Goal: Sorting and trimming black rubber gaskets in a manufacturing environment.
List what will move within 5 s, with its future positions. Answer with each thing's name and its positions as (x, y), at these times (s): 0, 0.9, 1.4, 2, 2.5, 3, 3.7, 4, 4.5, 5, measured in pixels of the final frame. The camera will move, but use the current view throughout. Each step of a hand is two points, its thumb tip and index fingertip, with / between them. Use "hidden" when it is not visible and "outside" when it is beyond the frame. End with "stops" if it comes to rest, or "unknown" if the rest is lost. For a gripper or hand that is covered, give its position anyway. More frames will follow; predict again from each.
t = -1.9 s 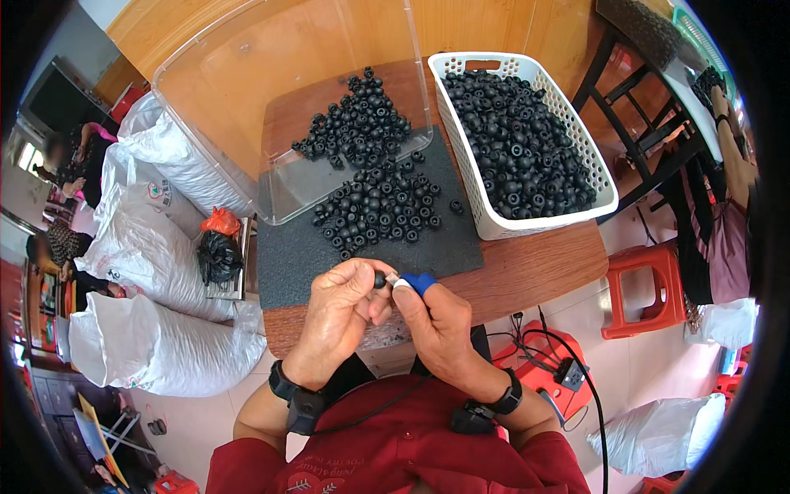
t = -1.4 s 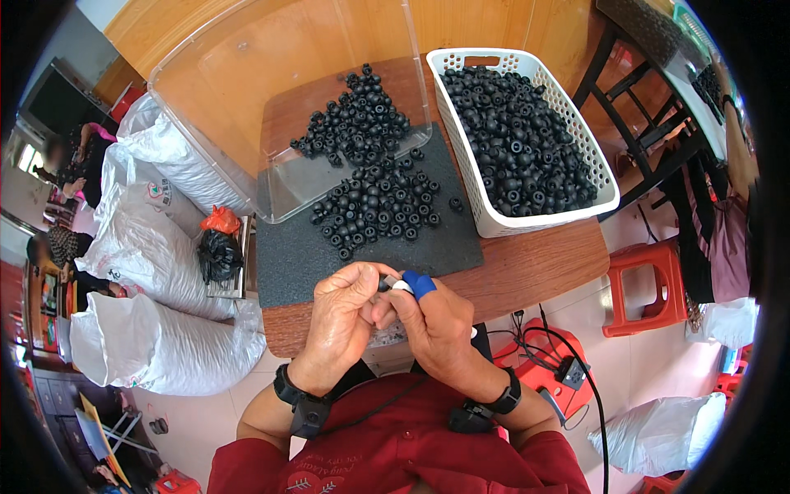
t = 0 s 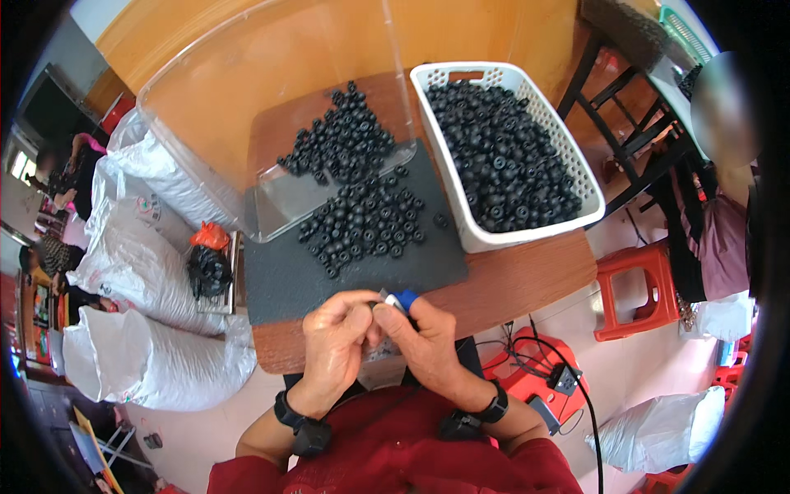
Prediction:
small white-handled trimming knife: (391, 301) (421, 301) (428, 302) (433, 301) (403, 302) (385, 303) (380, 304) (381, 306) (383, 312) (383, 315)
black rubber gasket: (441, 221) (441, 221) hidden hidden (364, 294) (363, 305) (360, 308) (361, 308) (363, 314) (362, 318)
left hand: (363, 306)/(375, 298) (424, 137)/(423, 116) (439, 233)/(439, 228) (408, 246)/(416, 234) (360, 292)/(367, 279) (356, 305)/(360, 284) (357, 310)/(364, 293) (360, 311)/(367, 295) (361, 318)/(367, 302) (357, 318)/(370, 309)
right hand: (380, 312)/(384, 320) (409, 312)/(403, 309) (416, 313)/(410, 307) (421, 315)/(416, 305) (392, 313)/(393, 306) (385, 313)/(385, 312) (380, 314)/(389, 321) (379, 314)/(388, 321) (372, 319)/(388, 317) (367, 326)/(387, 329)

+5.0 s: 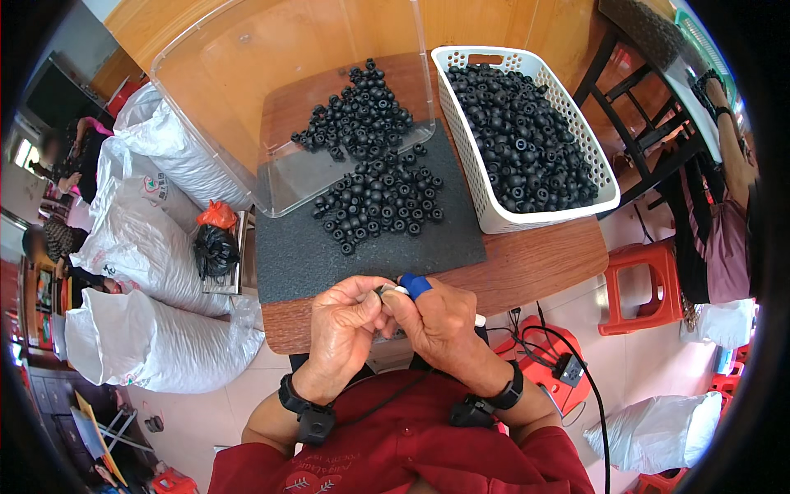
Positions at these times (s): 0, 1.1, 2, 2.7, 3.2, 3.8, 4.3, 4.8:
small white-handled trimming knife: (401, 290) (429, 274) (429, 280) (428, 280) (414, 282) (397, 290) (400, 293) (398, 302)
black rubber gasket: (380, 293) (429, 202) hidden hidden hidden hidden hidden hidden
black rubber gasket: (347, 248) (347, 248) hidden (358, 262) (366, 281) (379, 292) stops
left hand: (375, 293)/(388, 284) (437, 199)/(438, 186) (346, 256)/(346, 249) (356, 267)/(356, 254) (375, 291)/(370, 275) (377, 300)/(379, 279) (381, 302)/(380, 282) (380, 304)/(384, 285)
right hand: (385, 301)/(404, 305) (426, 281)/(418, 294) (427, 287)/(415, 290) (424, 286)/(419, 298) (413, 292)/(409, 297) (397, 301)/(396, 303) (394, 301)/(400, 302) (388, 309)/(396, 310)

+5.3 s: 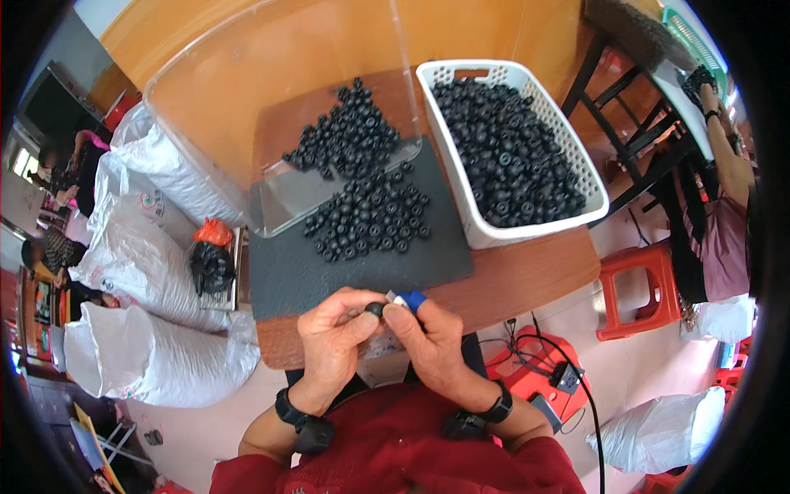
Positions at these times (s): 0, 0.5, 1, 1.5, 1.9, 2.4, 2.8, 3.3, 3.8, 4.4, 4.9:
small white-handled trimming knife: (397, 300) (412, 298) (405, 302) (403, 303) (399, 304) (381, 309) (381, 309) (383, 313) (383, 321) (400, 302) (413, 294)
black rubber gasket: (330, 256) (330, 256) (330, 256) (310, 255) (306, 265) (344, 311) (356, 314) (357, 316) (362, 320) (405, 270) hidden
left hand: (379, 316)/(378, 295) (441, 128)/(437, 107) (305, 255)/(307, 242) (316, 261)/(312, 248) (317, 272)/(312, 255) (355, 315)/(358, 297) (362, 321)/(364, 298) (369, 322)/(367, 304) (367, 330)/(371, 312) (404, 275)/(401, 256) (384, 170)/(387, 143)
right hand: (391, 312)/(391, 314) (410, 308)/(408, 316) (405, 307)/(394, 309) (402, 310)/(391, 315) (396, 313)/(393, 319) (378, 319)/(379, 317) (378, 320)/(381, 321) (375, 322)/(383, 315) (372, 330)/(386, 330) (400, 310)/(394, 311) (416, 300)/(404, 312)

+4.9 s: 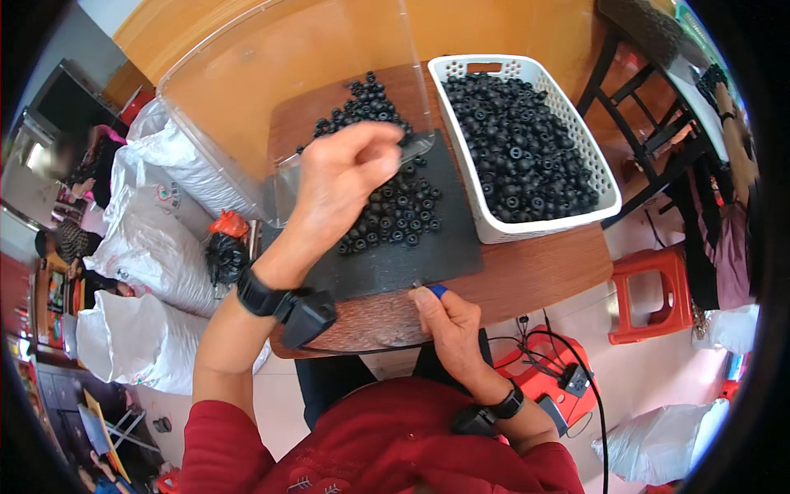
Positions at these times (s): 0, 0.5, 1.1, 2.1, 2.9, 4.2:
small white-handled trimming knife: (420, 288) (417, 292) (415, 293) (388, 297) (388, 299) (406, 293)
black rubber gasket: (343, 248) (345, 252) hidden (363, 294) (371, 299) (387, 301)
left hand: (391, 163)/(394, 136) (345, 262)/(339, 248) (338, 270)/(342, 258) (358, 296)/(369, 281) (366, 299)/(377, 285) (383, 305)/(390, 291)
right hand: (423, 294)/(411, 305) (419, 299)/(407, 305) (416, 300)/(416, 319) (387, 308)/(386, 305) (381, 305)/(392, 301) (398, 304)/(397, 307)

